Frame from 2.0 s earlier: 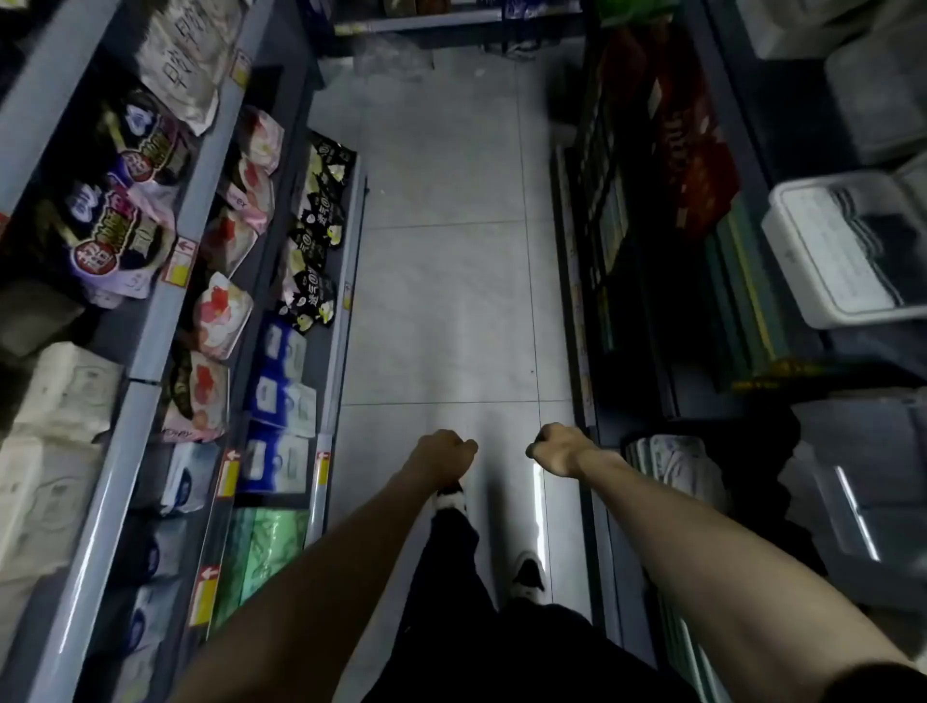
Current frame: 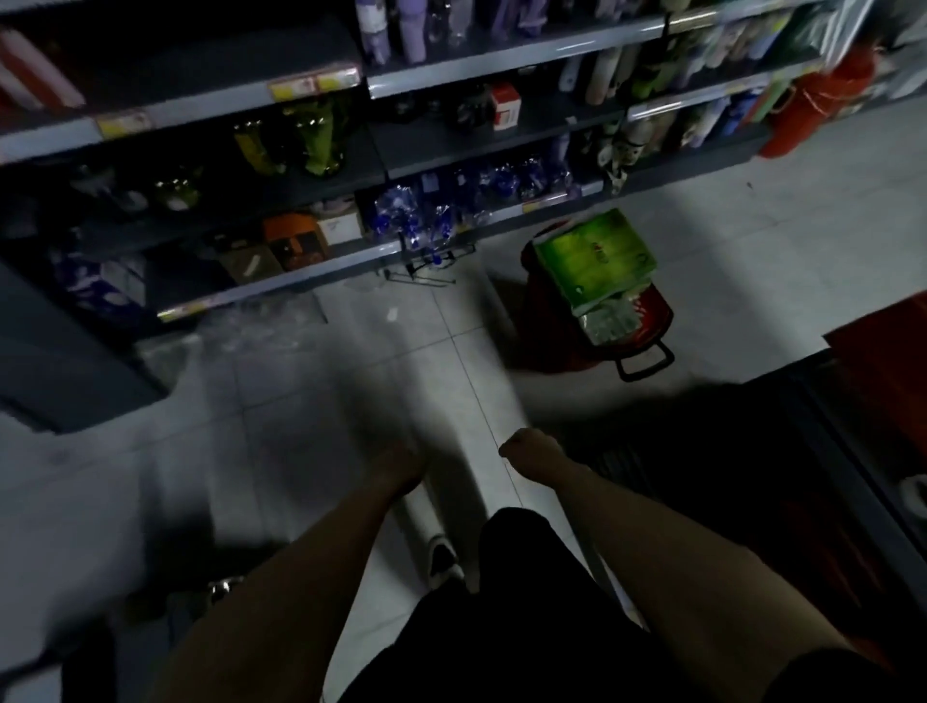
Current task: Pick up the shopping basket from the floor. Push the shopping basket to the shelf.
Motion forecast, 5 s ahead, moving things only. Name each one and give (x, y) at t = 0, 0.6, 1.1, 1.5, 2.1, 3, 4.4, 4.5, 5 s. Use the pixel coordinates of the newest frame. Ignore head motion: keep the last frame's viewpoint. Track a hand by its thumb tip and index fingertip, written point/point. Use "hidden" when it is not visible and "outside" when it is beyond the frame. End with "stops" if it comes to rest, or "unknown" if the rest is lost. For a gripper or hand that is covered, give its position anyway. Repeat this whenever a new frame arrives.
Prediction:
red shopping basket: (594, 302) (594, 302) (594, 302) (594, 302) (584, 295) (570, 282) (476, 359) (460, 386) (433, 524)
large green tissue pack with gold label: (594, 258) (594, 258) (594, 258) (594, 258) (577, 277) (567, 260) (504, 331) (490, 363) (467, 508)
left hand: (423, 450)/(412, 453) (502, 238)/(491, 258) (573, 182)/(563, 198) (581, 174)/(563, 190) (563, 230)/(554, 236) (562, 194)/(557, 201) (594, 337)/(571, 317) (586, 367)/(567, 349) (596, 522)/(577, 496)
right hand: (517, 450)/(512, 445) (550, 270)/(538, 285) (622, 254)/(609, 258) (638, 278)/(623, 299) (638, 334)/(645, 362) (643, 328)/(614, 370) (416, 406)/(369, 413) (389, 432)/(351, 433) (325, 598)/(298, 579)

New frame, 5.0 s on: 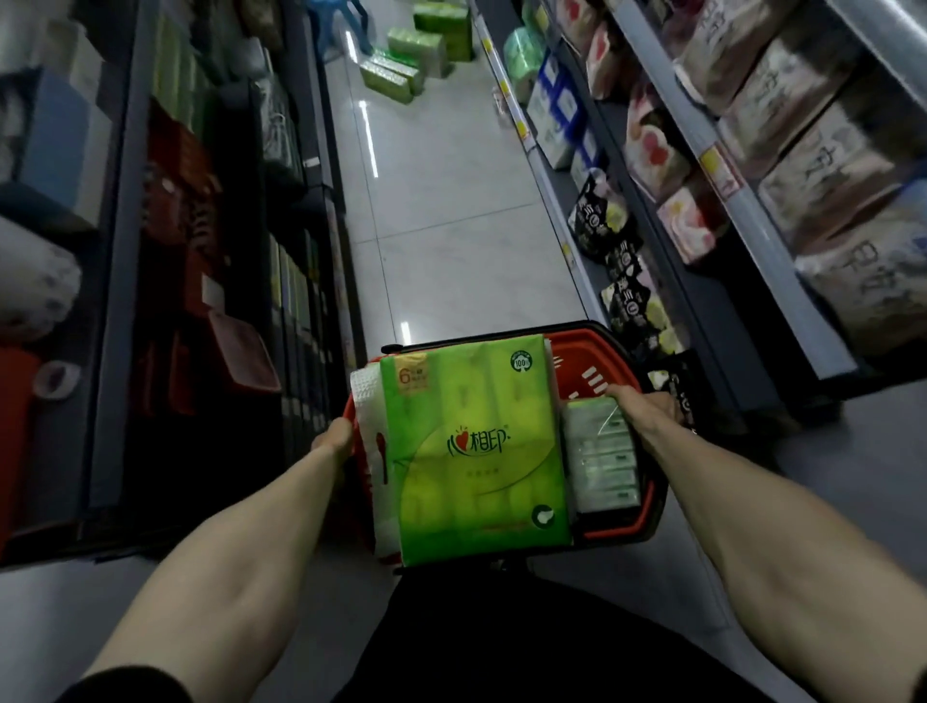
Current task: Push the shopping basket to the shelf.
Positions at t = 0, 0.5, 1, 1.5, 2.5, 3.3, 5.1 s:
red shopping basket: (504, 442) (457, 276) (435, 138) (396, 48) outside outside outside
large green tissue pack with gold label: (469, 449) (427, 281) (415, 147) (382, 59) outside outside outside
left hand: (352, 419)/(362, 445) (322, 271)/(340, 289) (320, 149)/(333, 172) (298, 55)/(309, 80) outside outside outside
right hand: (602, 391)/(628, 411) (538, 210)/(565, 237) (512, 59)/(534, 91) outside/(480, 13) outside outside outside

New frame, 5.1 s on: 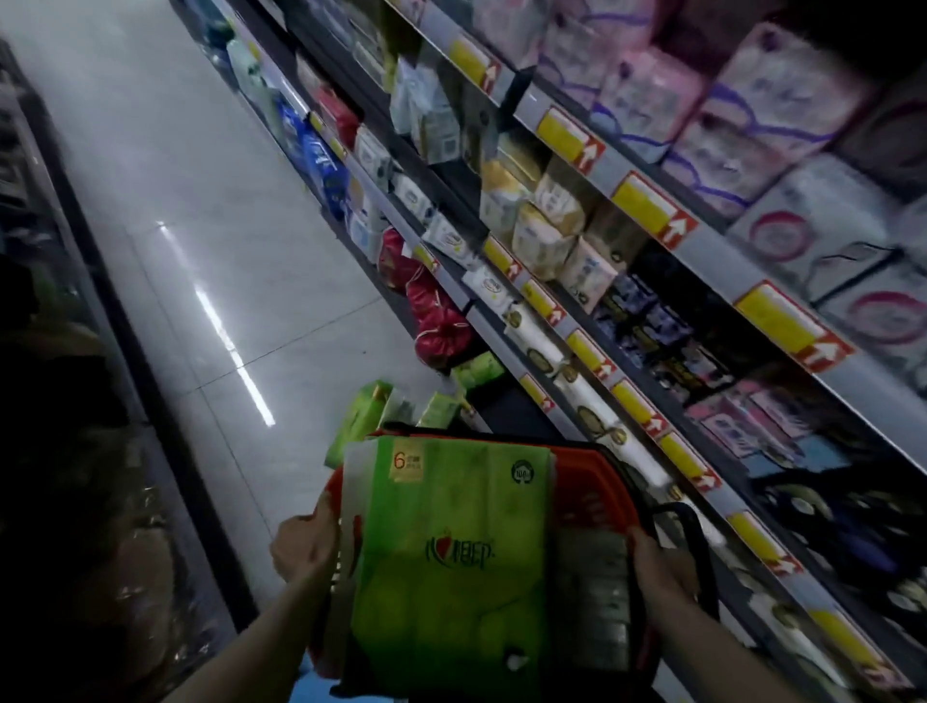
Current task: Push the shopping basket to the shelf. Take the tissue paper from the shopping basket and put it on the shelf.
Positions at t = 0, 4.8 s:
red shopping basket: (490, 562) (525, 570)
large green tissue pack with gold label: (452, 562) (516, 574)
left hand: (331, 477)/(341, 525) (497, 485)/(494, 493)
right hand: (628, 528)/(627, 572) (592, 603)/(575, 582)

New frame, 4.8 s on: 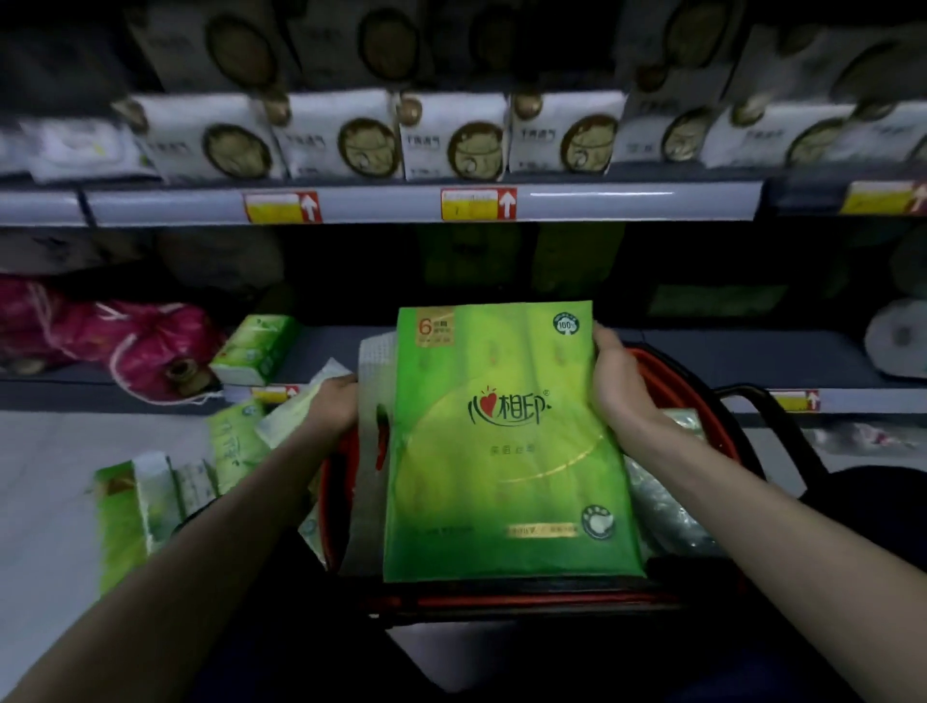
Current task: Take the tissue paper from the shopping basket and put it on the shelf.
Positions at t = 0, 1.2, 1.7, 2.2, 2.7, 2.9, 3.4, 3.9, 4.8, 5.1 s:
large green tissue pack with gold label: (500, 442) (492, 440) (467, 344) (470, 357) (467, 362) (464, 390) (457, 316) (457, 299) stops
left hand: (372, 389)/(379, 400) (437, 365)/(425, 341) (511, 333)/(407, 133) (536, 396)/(583, 192) (394, 306)/(379, 331) (370, 378)/(382, 380) (372, 307)/(363, 293) (397, 287)/(394, 275) (390, 285)/(381, 288) (397, 283)/(389, 273)
right hand: (603, 327)/(561, 338) (517, 358)/(539, 307) (566, 317)/(591, 250) (553, 391)/(569, 253) (617, 252)/(565, 233) (584, 401)/(562, 333) (538, 358)/(563, 271) (509, 305)/(512, 293) (503, 288)/(535, 284) (501, 291)/(542, 279)

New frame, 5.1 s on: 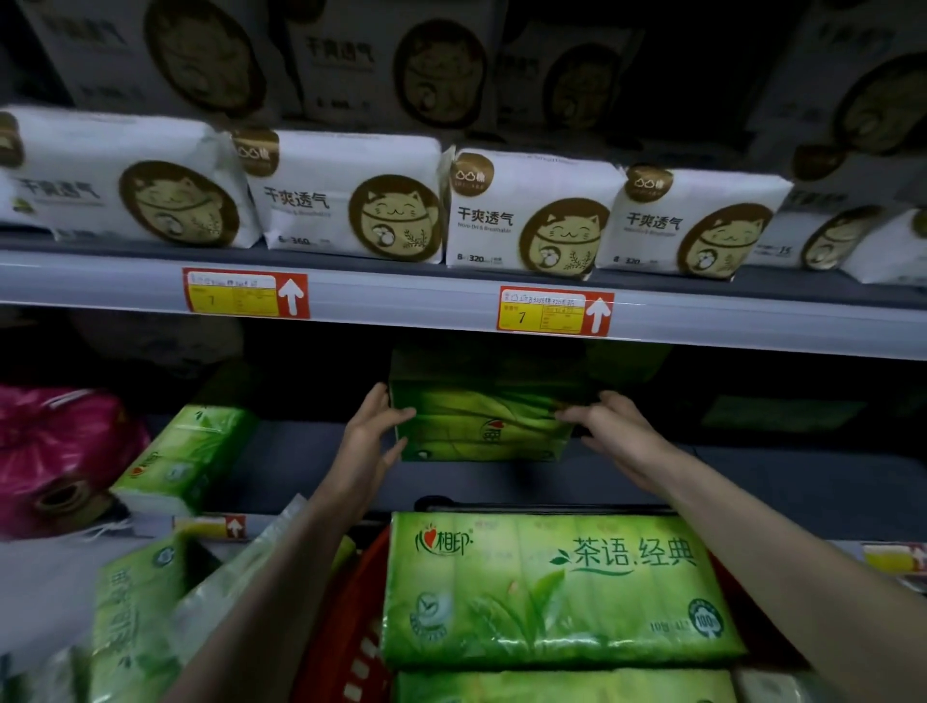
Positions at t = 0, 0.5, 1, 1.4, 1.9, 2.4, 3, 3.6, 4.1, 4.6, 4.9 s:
slim green tissue pack: (558, 587) (558, 587) (545, 570) (548, 572) (536, 547) (467, 543) (277, 449) (265, 447) (278, 442) (268, 434) (259, 461)
left hand: (412, 404)/(394, 374) (386, 447)/(400, 429) (397, 559)/(374, 524) (434, 560)/(417, 537) (434, 544)/(403, 491) (379, 572)/(381, 547) (204, 450)/(210, 486) (220, 455)/(236, 472) (226, 493)/(226, 505) (201, 458)/(203, 460) (317, 456)/(336, 432)
right hand: (551, 412)/(593, 388) (617, 491)/(611, 444) (681, 578)/(689, 499) (679, 568)/(735, 636) (679, 571)/(714, 613) (658, 548)/(659, 507) (217, 467)/(259, 521) (248, 451)/(275, 471) (254, 482)/(285, 477) (263, 463)/(268, 464) (361, 491)/(348, 499)

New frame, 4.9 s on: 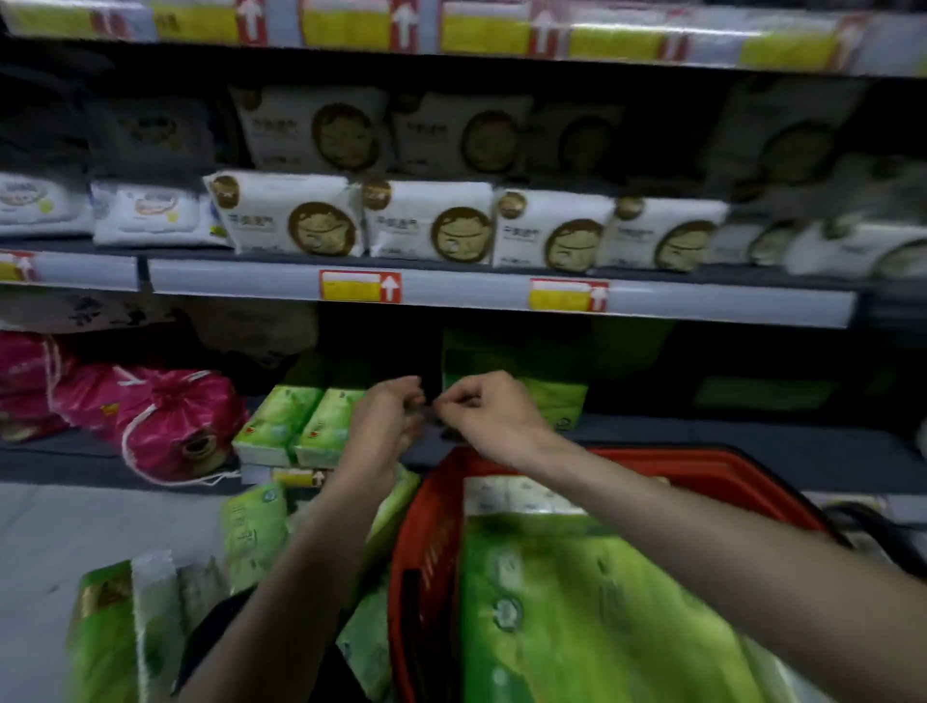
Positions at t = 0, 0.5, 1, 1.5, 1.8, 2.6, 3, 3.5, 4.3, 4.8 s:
large yellow-green tissue pack: (601, 620) (601, 620) (601, 620) (566, 633) (570, 645) (553, 621) (541, 607) (568, 457) (631, 441) (702, 450)
left hand: (411, 389)/(421, 376) (533, 499)/(546, 497) (550, 513)/(556, 511) (592, 528)/(563, 525) (603, 540)/(565, 542) (649, 632)/(594, 564) (673, 689)/(646, 542) (688, 574)/(659, 373) (659, 528)/(687, 363) (835, 558)/(736, 424)
right hand: (442, 409)/(433, 415) (650, 559)/(637, 544) (634, 574)/(626, 524) (615, 552)/(622, 533) (608, 572)/(624, 507) (686, 657)/(609, 517) (697, 668)/(618, 520) (830, 361)/(758, 392) (870, 496)/(785, 428) (882, 511)/(849, 427)

